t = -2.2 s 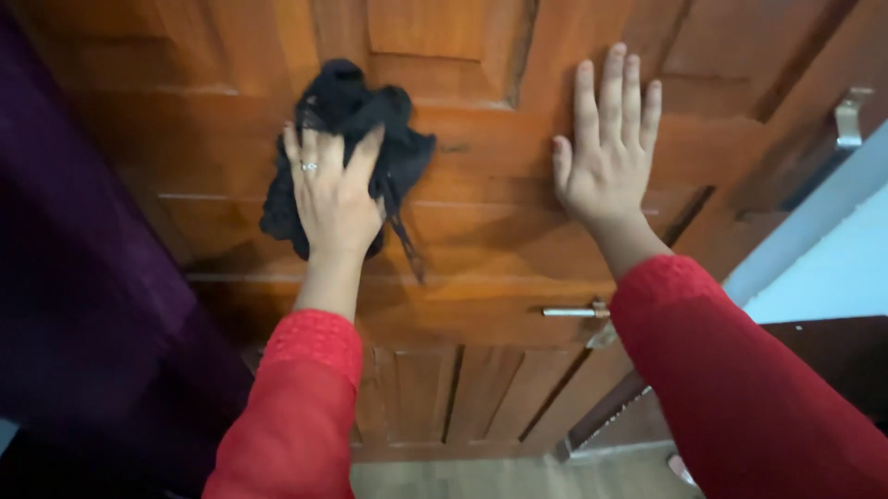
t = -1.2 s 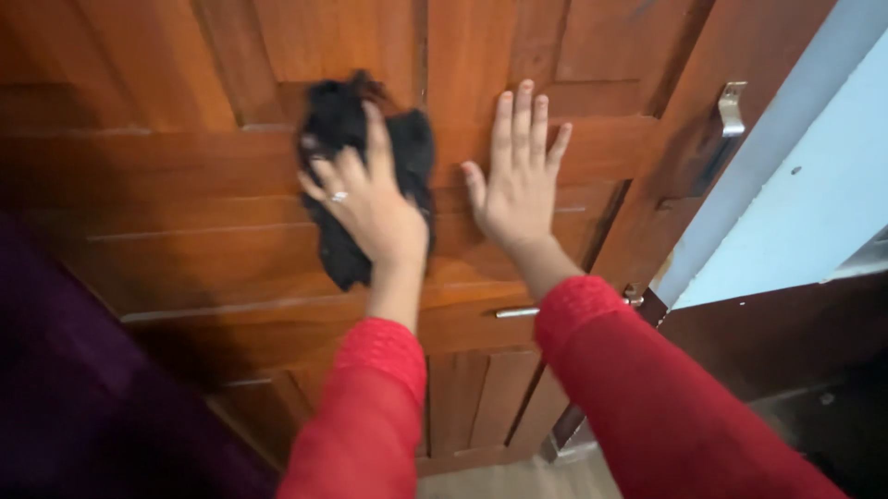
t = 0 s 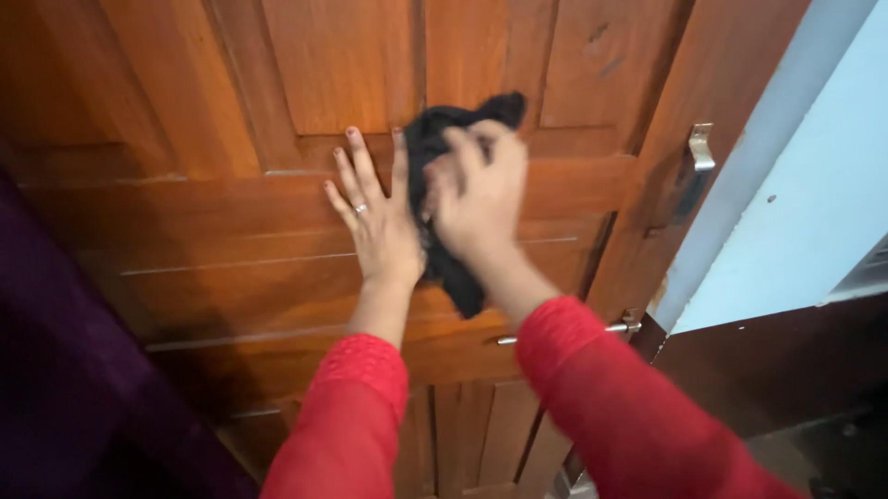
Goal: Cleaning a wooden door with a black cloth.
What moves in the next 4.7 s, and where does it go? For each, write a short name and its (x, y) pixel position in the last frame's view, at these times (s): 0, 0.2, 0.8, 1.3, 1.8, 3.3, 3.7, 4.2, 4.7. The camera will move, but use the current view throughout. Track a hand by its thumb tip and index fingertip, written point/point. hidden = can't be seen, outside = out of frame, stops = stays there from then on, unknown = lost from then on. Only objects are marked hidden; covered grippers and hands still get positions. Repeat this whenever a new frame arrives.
black cloth: (458, 194) (449, 197) (510, 209) (517, 213) (585, 211) (521, 228) (521, 218) (453, 217) (464, 218)
left hand: (433, 198)/(402, 141) (430, 210)/(378, 143) (456, 215)/(412, 157) (451, 214)/(412, 157) (451, 211)/(416, 164) (445, 225)/(428, 162) (431, 202)/(418, 159) (338, 207)/(329, 175) (329, 192)/(333, 164)
right hand: (437, 167)/(451, 133) (402, 223)/(426, 163) (509, 182)/(543, 141) (514, 204)/(541, 146) (575, 181)/(571, 153) (529, 191)/(531, 169) (533, 185)/(550, 144) (440, 188)/(417, 156) (435, 176)/(411, 157)

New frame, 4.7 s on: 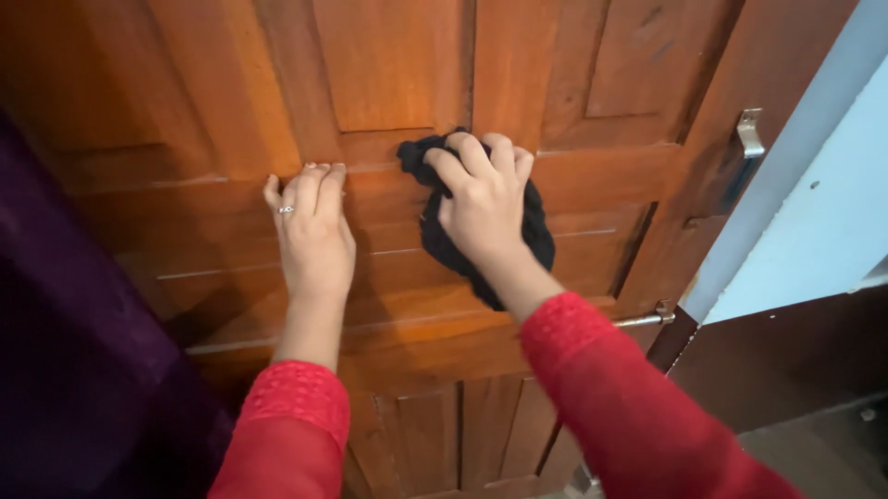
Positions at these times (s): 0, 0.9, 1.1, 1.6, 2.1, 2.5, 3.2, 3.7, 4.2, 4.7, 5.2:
black cloth: (480, 218) (475, 228) (419, 237) (414, 237) (414, 236) (422, 233) (465, 223) (464, 223) (450, 226) (438, 231) (420, 237)
left hand: (338, 192)/(342, 164) (348, 199)/(354, 170) (346, 199)/(355, 171) (345, 199)/(351, 169) (343, 199)/(348, 173) (350, 196)/(358, 169) (353, 195)/(360, 163) (347, 199)/(357, 164) (348, 195)/(355, 163) (351, 198)/(357, 163) (323, 199)/(331, 157)
right hand: (448, 175)/(424, 155) (453, 181)/(434, 161) (409, 194)/(387, 165) (398, 195)/(371, 163) (405, 191)/(374, 167) (418, 189)/(396, 165) (443, 178)/(418, 158) (450, 175)/(427, 161) (439, 179)/(418, 157) (433, 178)/(412, 161) (409, 196)/(378, 168)

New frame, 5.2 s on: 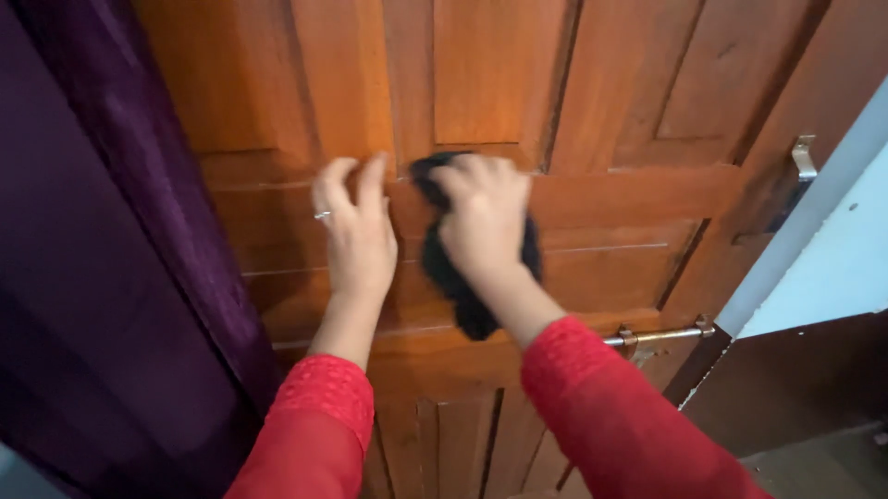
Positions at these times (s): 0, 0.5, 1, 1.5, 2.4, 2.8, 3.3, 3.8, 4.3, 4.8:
black cloth: (475, 243) (448, 238) (428, 238) (418, 243) (363, 206) (309, 213) (315, 210) (276, 215) (302, 214) (304, 209)
left hand: (379, 202)/(394, 162) (384, 205)/(327, 162) (377, 217)/(328, 166) (352, 236)/(329, 177) (213, 184)/(184, 149) (226, 183)/(187, 144) (206, 168)/(98, 99) (221, 186)/(149, 112) (220, 182)/(128, 103) (243, 186)/(143, 97)
right hand: (465, 202)/(439, 174) (440, 194)/(415, 166) (433, 184)/(418, 164) (413, 184)/(404, 165) (343, 168)/(322, 131) (291, 168)/(259, 146) (292, 167)/(254, 134) (255, 162)/(224, 134) (283, 163)/(249, 134) (295, 158)/(263, 130)

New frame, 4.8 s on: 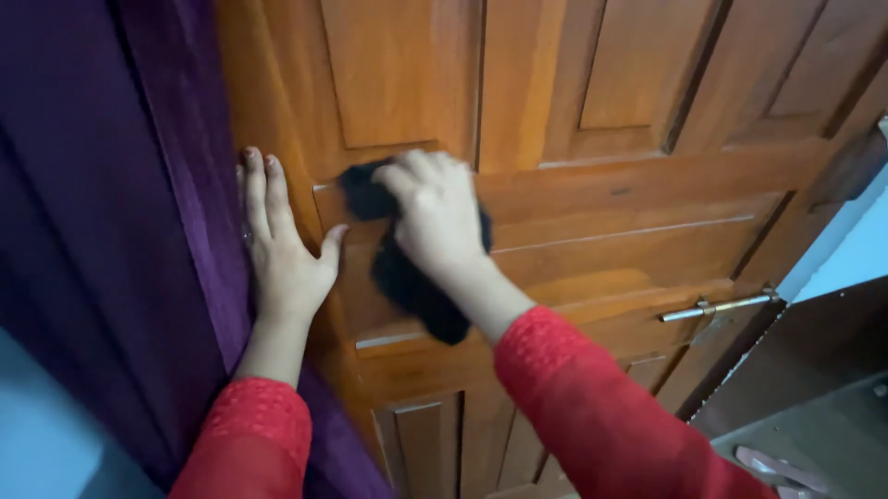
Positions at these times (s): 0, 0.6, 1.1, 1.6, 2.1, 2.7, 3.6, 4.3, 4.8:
black cloth: (422, 249) (466, 236) (486, 227) (487, 228) (461, 233) (481, 228) (443, 242) (457, 242) (455, 255)
left hand: (345, 229)/(267, 157) (359, 222)/(294, 153) (368, 213)/(301, 142) (367, 213)/(303, 139) (366, 213)/(304, 141) (372, 216)/(309, 147) (365, 217)/(316, 148) (363, 219)/(308, 149) (396, 242)/(330, 180)
right hand: (407, 201)/(382, 178) (442, 185)/(426, 161) (466, 176)/(449, 152) (473, 174)/(452, 153) (457, 178)/(440, 159) (475, 182)/(459, 154) (452, 185)/(436, 160) (440, 191)/(419, 163) (397, 247)/(418, 186)

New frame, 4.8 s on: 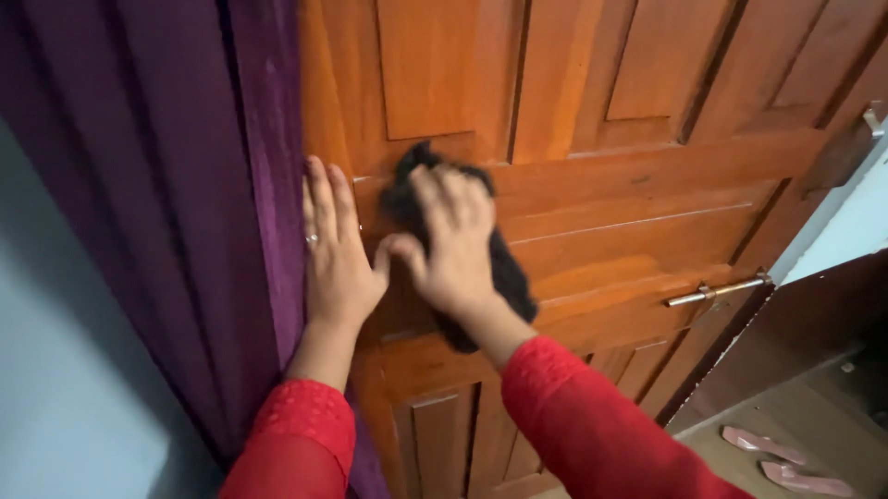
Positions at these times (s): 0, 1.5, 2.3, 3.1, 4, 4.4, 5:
black cloth: (458, 245) (461, 369) (456, 388) (475, 375) (577, 352) (452, 398) (456, 400)
left hand: (396, 232)/(330, 166) (370, 347)/(355, 364) (367, 358)/(361, 384) (366, 346)/(360, 372) (371, 351)/(367, 375) (377, 363)/(374, 388) (370, 361)/(363, 386)
right hand: (397, 237)/(421, 174) (451, 356)/(434, 337) (403, 373)/(385, 348) (495, 344)/(478, 318) (566, 311)/(559, 290) (464, 369)/(442, 339) (413, 365)/(405, 351)

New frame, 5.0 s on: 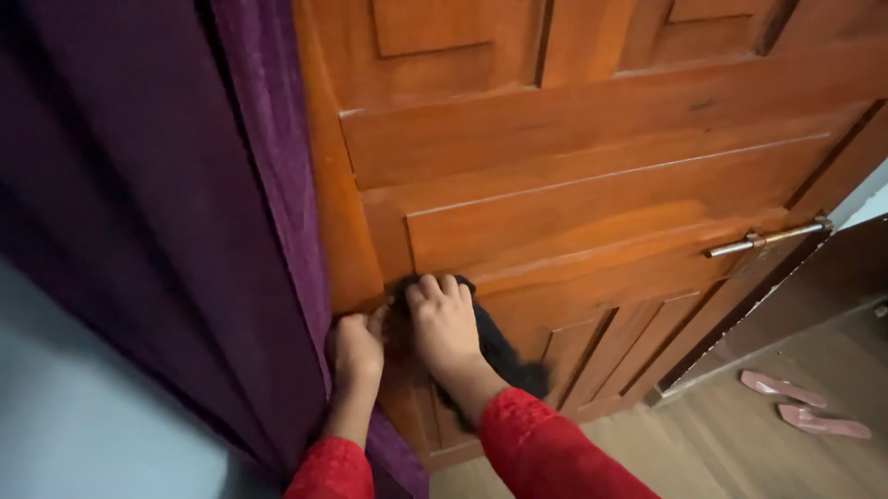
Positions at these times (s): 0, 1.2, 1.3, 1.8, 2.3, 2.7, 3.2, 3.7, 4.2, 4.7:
black cloth: (469, 349) (452, 352) (449, 348) (558, 328) (597, 312) (620, 312) (620, 323) (597, 327) (633, 323) (582, 334)
left hand: (382, 308)/(375, 333) (407, 297)/(408, 284) (405, 297)/(415, 280) (459, 311)/(459, 297) (495, 308)/(497, 296) (484, 301)/(488, 295) (487, 301)/(489, 299) (479, 304)/(482, 305) stops
right hand: (426, 314)/(417, 300) (440, 314)/(425, 293) (457, 315)/(440, 291) (528, 303)/(511, 285) (559, 303)/(543, 287) (622, 278)/(610, 266) (632, 287)/(617, 269) (612, 292)/(596, 273) (641, 283)/(624, 270) (578, 301)/(560, 286)

